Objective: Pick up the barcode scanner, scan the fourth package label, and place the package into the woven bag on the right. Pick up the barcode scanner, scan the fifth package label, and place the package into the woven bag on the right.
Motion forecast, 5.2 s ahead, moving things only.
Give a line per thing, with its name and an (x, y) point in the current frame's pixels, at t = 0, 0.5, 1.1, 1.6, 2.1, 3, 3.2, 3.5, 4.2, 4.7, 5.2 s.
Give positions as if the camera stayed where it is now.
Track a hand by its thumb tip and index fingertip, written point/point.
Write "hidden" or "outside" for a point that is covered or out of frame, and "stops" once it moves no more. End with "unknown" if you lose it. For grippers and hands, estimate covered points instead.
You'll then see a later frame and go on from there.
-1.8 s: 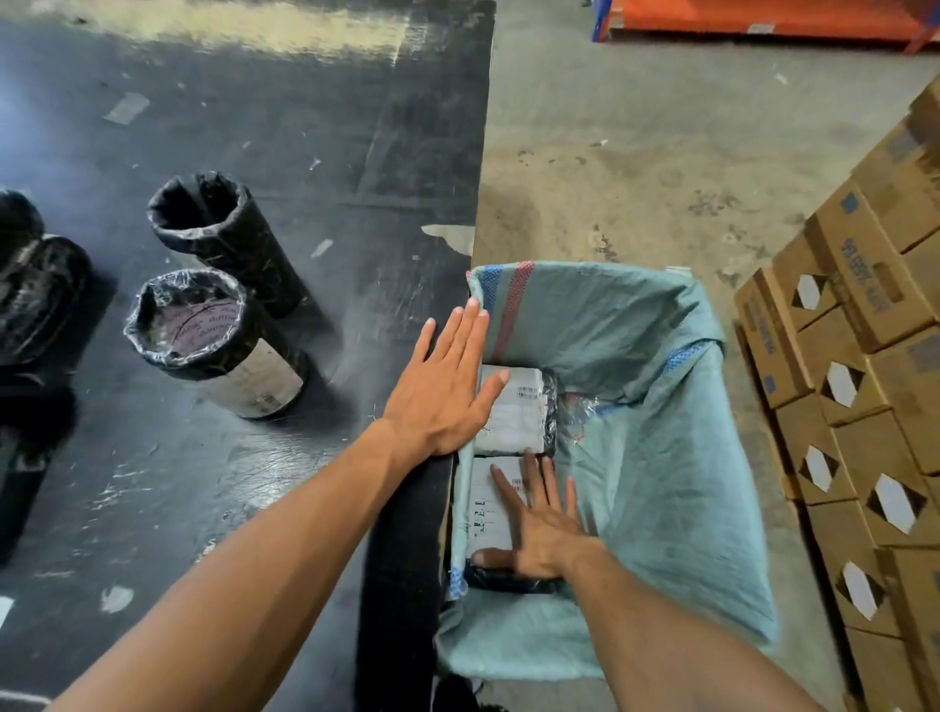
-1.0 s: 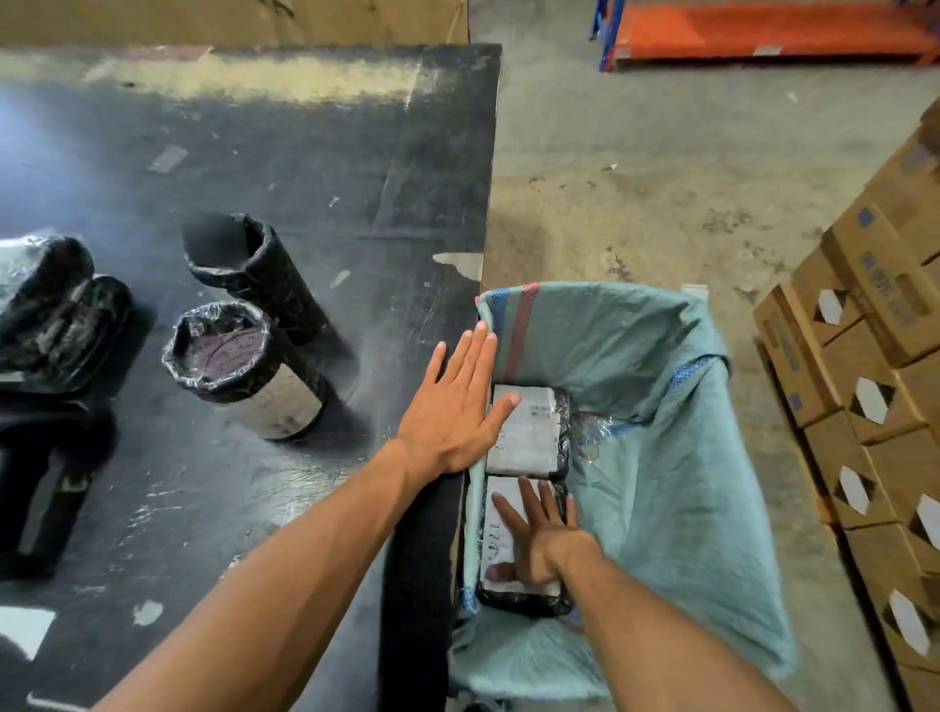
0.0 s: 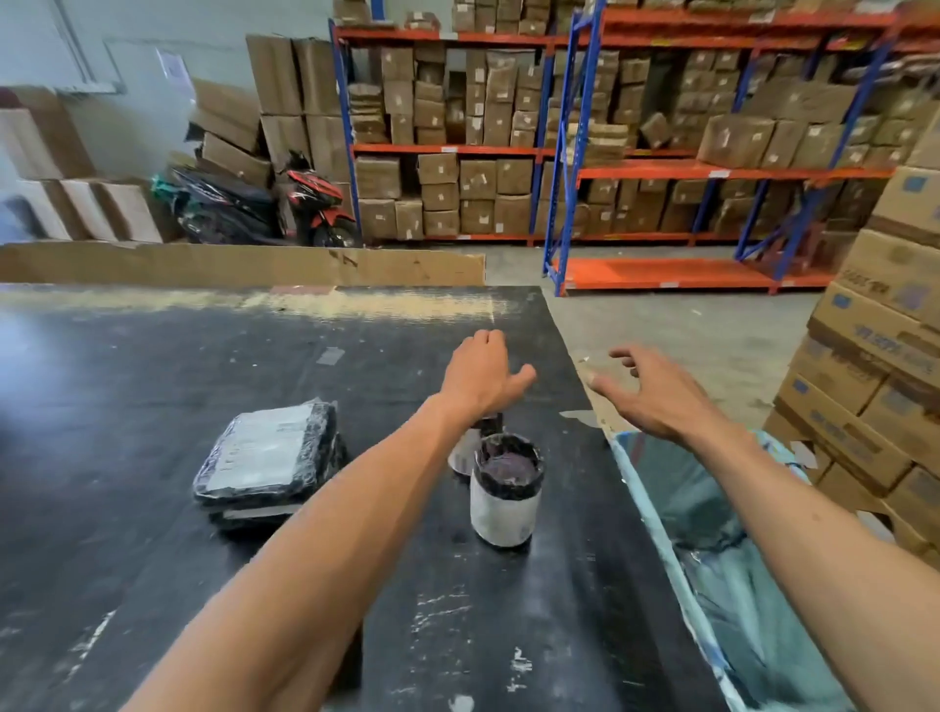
black handheld barcode scanner: (330, 581) (330, 581) (361, 545) (365, 451) (358, 447) (367, 445) (370, 456) (384, 538) (359, 571) stops
flat black-wrapped package with white label: (267, 455) (267, 455) (291, 453) (293, 443) (290, 443) (294, 439) (287, 439) (240, 419) (251, 432) (465, 389) (739, 457)
left hand: (528, 364)/(498, 345) (283, 422)/(237, 411) (294, 444)/(248, 393) (308, 446)/(264, 383) (308, 445)/(259, 381) (317, 440)/(270, 375) (313, 434)/(260, 377) (261, 403)/(186, 369) (268, 420)/(198, 376) (456, 346)/(429, 317) (684, 413)/(639, 400)
right hand: (584, 377)/(605, 356) (321, 477)/(363, 437) (329, 532)/(348, 509) (349, 425)/(362, 400) (320, 393)/(358, 383) (330, 392)/(369, 377) (333, 406)/(375, 386) (347, 482)/(386, 473) (327, 492)/(378, 463) (474, 360)/(514, 307) (760, 440)/(793, 410)

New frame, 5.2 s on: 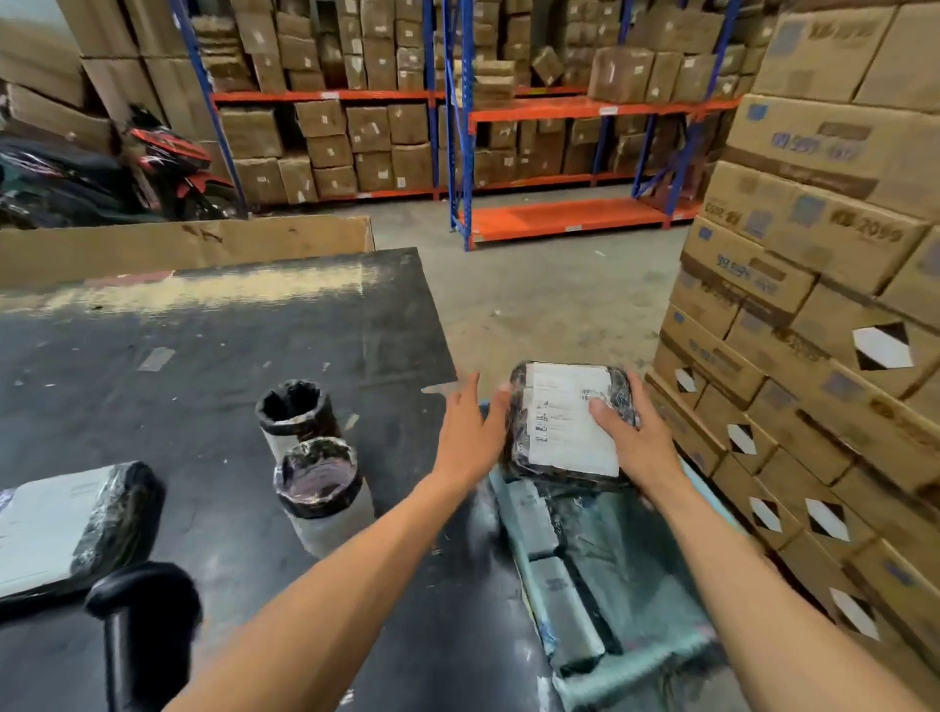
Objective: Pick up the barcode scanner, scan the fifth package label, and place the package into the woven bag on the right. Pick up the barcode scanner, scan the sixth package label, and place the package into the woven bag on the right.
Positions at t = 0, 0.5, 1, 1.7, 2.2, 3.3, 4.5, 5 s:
black handheld barcode scanner: (139, 631) (139, 631) (139, 631) (139, 631) (139, 631) (140, 650) outside (10, 542)
flat black-wrapped package with white label: (570, 421) (537, 502) (522, 504) (526, 501) stops
flat black-wrapped package with white label: (66, 531) (66, 531) (66, 531) (66, 531) (66, 531) (60, 529) outside outside
left hand: (510, 384)/(477, 372) (505, 443)/(474, 408) (501, 445)/(477, 411) (502, 446)/(476, 409) (480, 403)/(459, 389) (79, 511)/outside (4, 514)/outside (26, 507)/outside
right hand: (589, 400)/(623, 362) (539, 484)/(554, 451) (515, 494)/(539, 458) (498, 507)/(515, 468) (507, 432)/(539, 411) (97, 632)/(174, 535) outside/(45, 437) outside/(59, 436)

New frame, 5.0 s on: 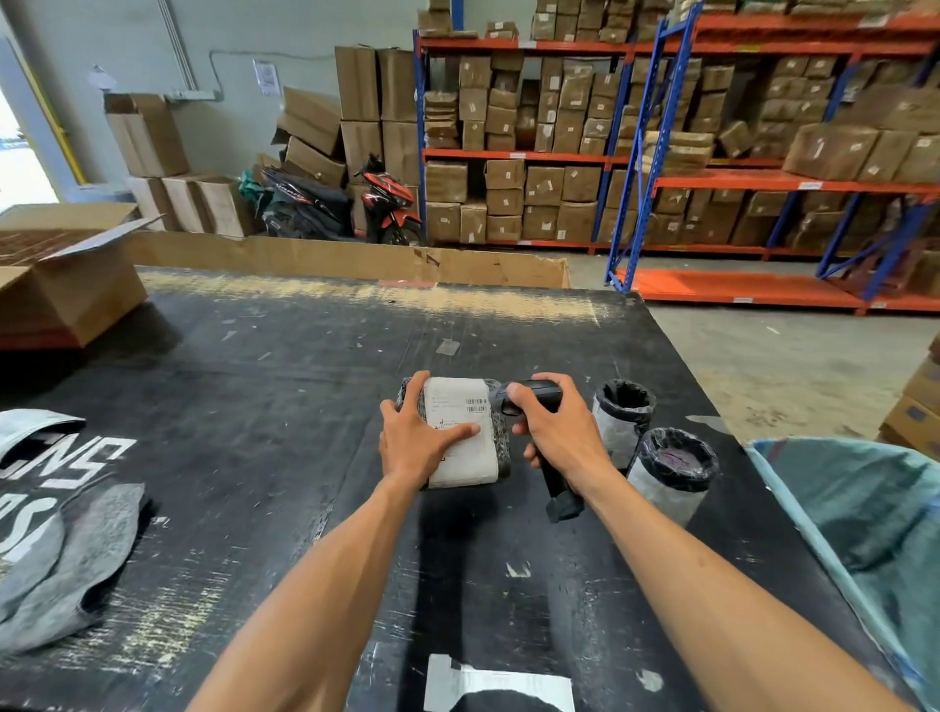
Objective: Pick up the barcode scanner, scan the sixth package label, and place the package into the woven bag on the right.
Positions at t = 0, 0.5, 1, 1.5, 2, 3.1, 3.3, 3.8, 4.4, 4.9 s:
black handheld barcode scanner: (546, 437) (557, 484) (578, 569) stops
flat black-wrapped package with white label: (455, 432) (453, 427) (471, 426) (523, 396) (769, 391) (865, 652) (862, 652) (865, 659) (886, 658) hidden
left hand: (480, 424)/(431, 375) (472, 418)/(417, 381) (485, 412)/(423, 386) (532, 381)/(470, 354) (749, 333)/(694, 312) (821, 516)/(776, 476) (821, 515)/(776, 475) (821, 518)/(773, 477) (837, 504)/(800, 487) (731, 453)/(756, 429)
right hand: (511, 386)/(529, 379) (532, 454)/(552, 434) (551, 525)/(586, 503) (590, 406)/(622, 391) (769, 375)/(801, 329) (840, 652)/(847, 596) outside/(833, 601) outside/(817, 607) (872, 576)/(894, 553) (713, 496)/(717, 481)

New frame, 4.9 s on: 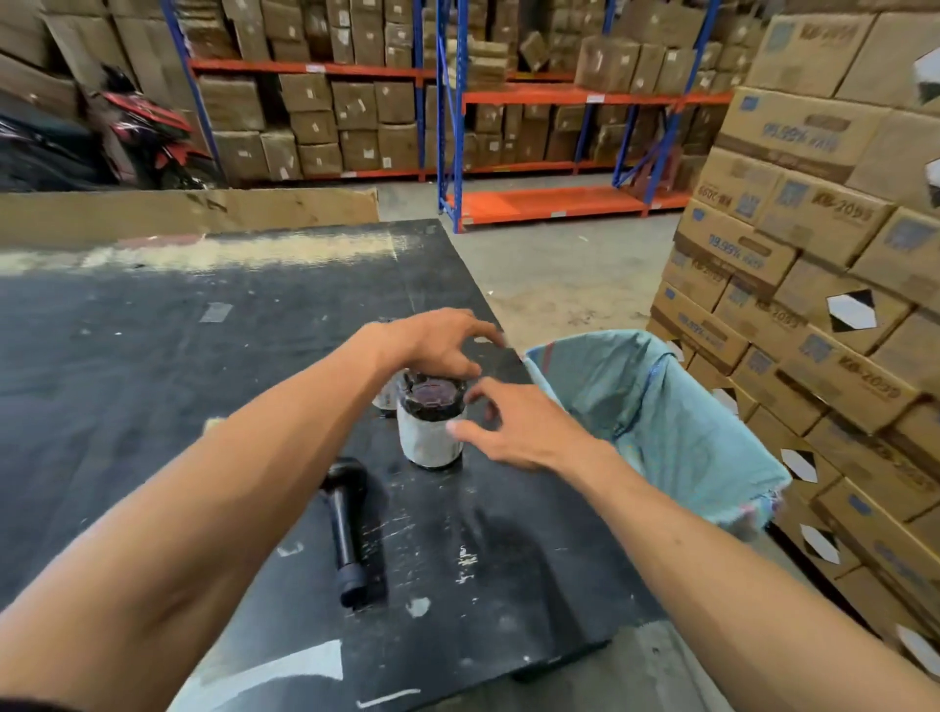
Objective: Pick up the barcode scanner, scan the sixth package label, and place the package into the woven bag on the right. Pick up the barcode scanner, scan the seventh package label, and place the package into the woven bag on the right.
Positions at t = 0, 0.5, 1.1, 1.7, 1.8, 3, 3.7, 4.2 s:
black handheld barcode scanner: (344, 526) (354, 527) (416, 416) (357, 416) (355, 416) (412, 457) (419, 469) (419, 469)
wide black-wrapped cylindrical package with label: (430, 418) (424, 422) (332, 394) (283, 390) (281, 389) (270, 377) (403, 335) (609, 328)
left hand: (476, 373)/(500, 344) (425, 434)/(453, 389) (321, 408)/(321, 370) (269, 415)/(256, 363) (268, 416)/(255, 363) (266, 391)/(241, 353) (402, 349)/(371, 316) (598, 379)/(581, 331)
right hand: (449, 423)/(467, 403) (325, 509)/(365, 450) (401, 401)/(413, 364) (326, 364)/(352, 347) (321, 365)/(349, 346) (385, 430)/(415, 398) (428, 374)/(464, 351) (597, 312)/(636, 289)

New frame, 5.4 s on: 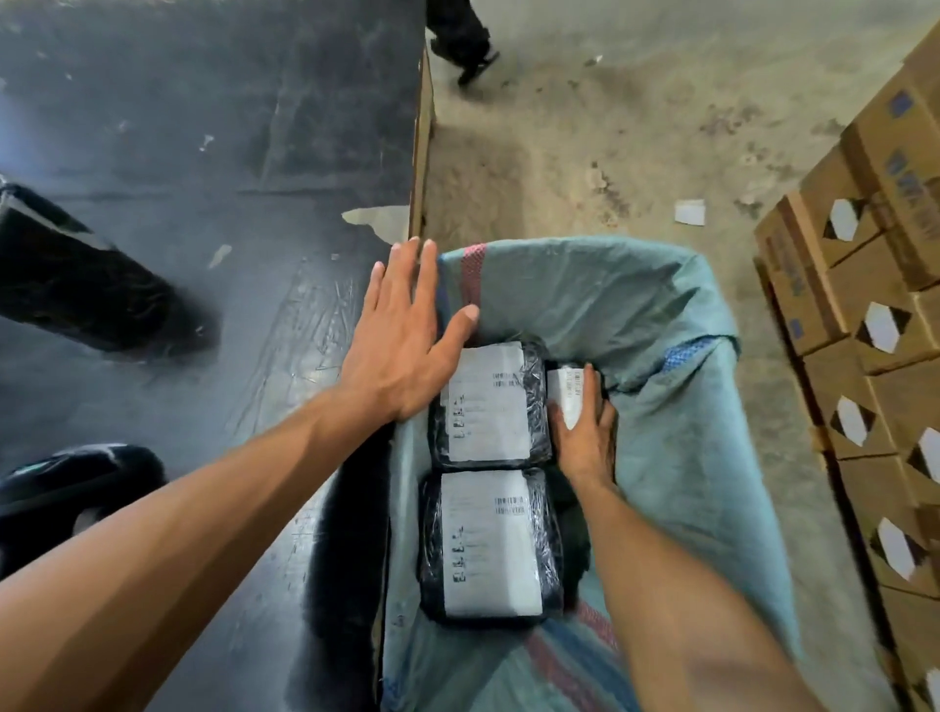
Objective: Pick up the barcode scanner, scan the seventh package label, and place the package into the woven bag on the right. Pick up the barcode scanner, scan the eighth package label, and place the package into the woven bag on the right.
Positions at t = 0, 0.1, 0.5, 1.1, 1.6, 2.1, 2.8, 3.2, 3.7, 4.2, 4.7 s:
black handheld barcode scanner: (66, 492) (66, 492) (66, 492) (66, 492) (66, 492) (84, 553) outside outside outside outside outside
narrow black-wrapped cylindrical package with label: (76, 272) (76, 272) (76, 272) (76, 272) (76, 272) (29, 256) outside outside outside outside outside
left hand: (464, 305)/(422, 241) (467, 306)/(424, 241) (466, 304)/(426, 239) (354, 326)/(353, 263) (14, 336)/(93, 271) outside outside outside outside outside outside
right hand: (554, 402)/(593, 370) (554, 402)/(594, 370) (561, 395)/(603, 360) (513, 392)/(578, 353) outside/(142, 333) (25, 527)/(126, 442) outside outside outside outside outside

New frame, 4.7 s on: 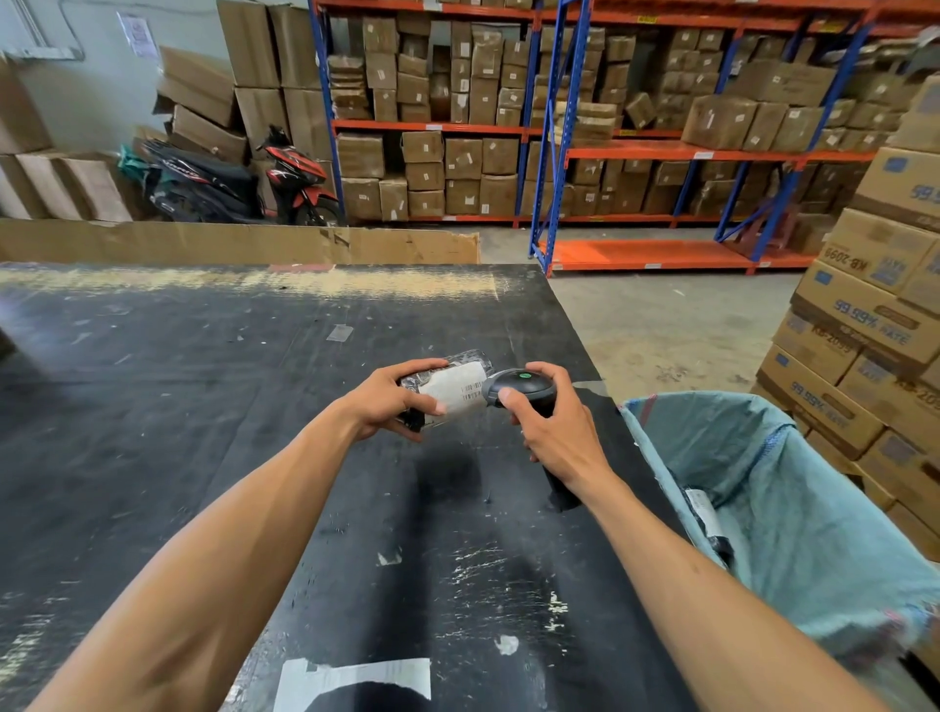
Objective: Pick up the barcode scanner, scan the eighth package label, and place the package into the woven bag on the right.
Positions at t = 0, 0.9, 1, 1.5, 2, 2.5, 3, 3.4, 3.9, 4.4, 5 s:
black handheld barcode scanner: (539, 423) (561, 527) (562, 527) (556, 513) (556, 513) (556, 513) (556, 513) (556, 513) (556, 513) (556, 513) (560, 523)
narrow black-wrapped cylindrical package with label: (446, 388) (496, 409) (501, 408) (609, 379) (766, 451) (765, 582) (735, 569) (737, 571) (745, 582) stops
left hand: (444, 414)/(450, 369) (492, 434)/(499, 389) (495, 433)/(503, 388) (608, 411)/(577, 348) (696, 448)/(663, 398) (672, 454)/(631, 420) (671, 455)/(635, 421) (670, 457)/(633, 423) (682, 451)/(635, 421) (537, 419)/(514, 395) (505, 513)/(474, 478)
right hand: (501, 391)/(523, 367) (522, 478)/(561, 471) (523, 477)/(565, 471) (618, 380)/(653, 388) (748, 445)/(784, 423) (735, 564)/(767, 542) (726, 586)/(745, 559) (724, 575)/(741, 553) (732, 499)/(747, 492) (624, 424)/(638, 400) (549, 504)/(563, 458)

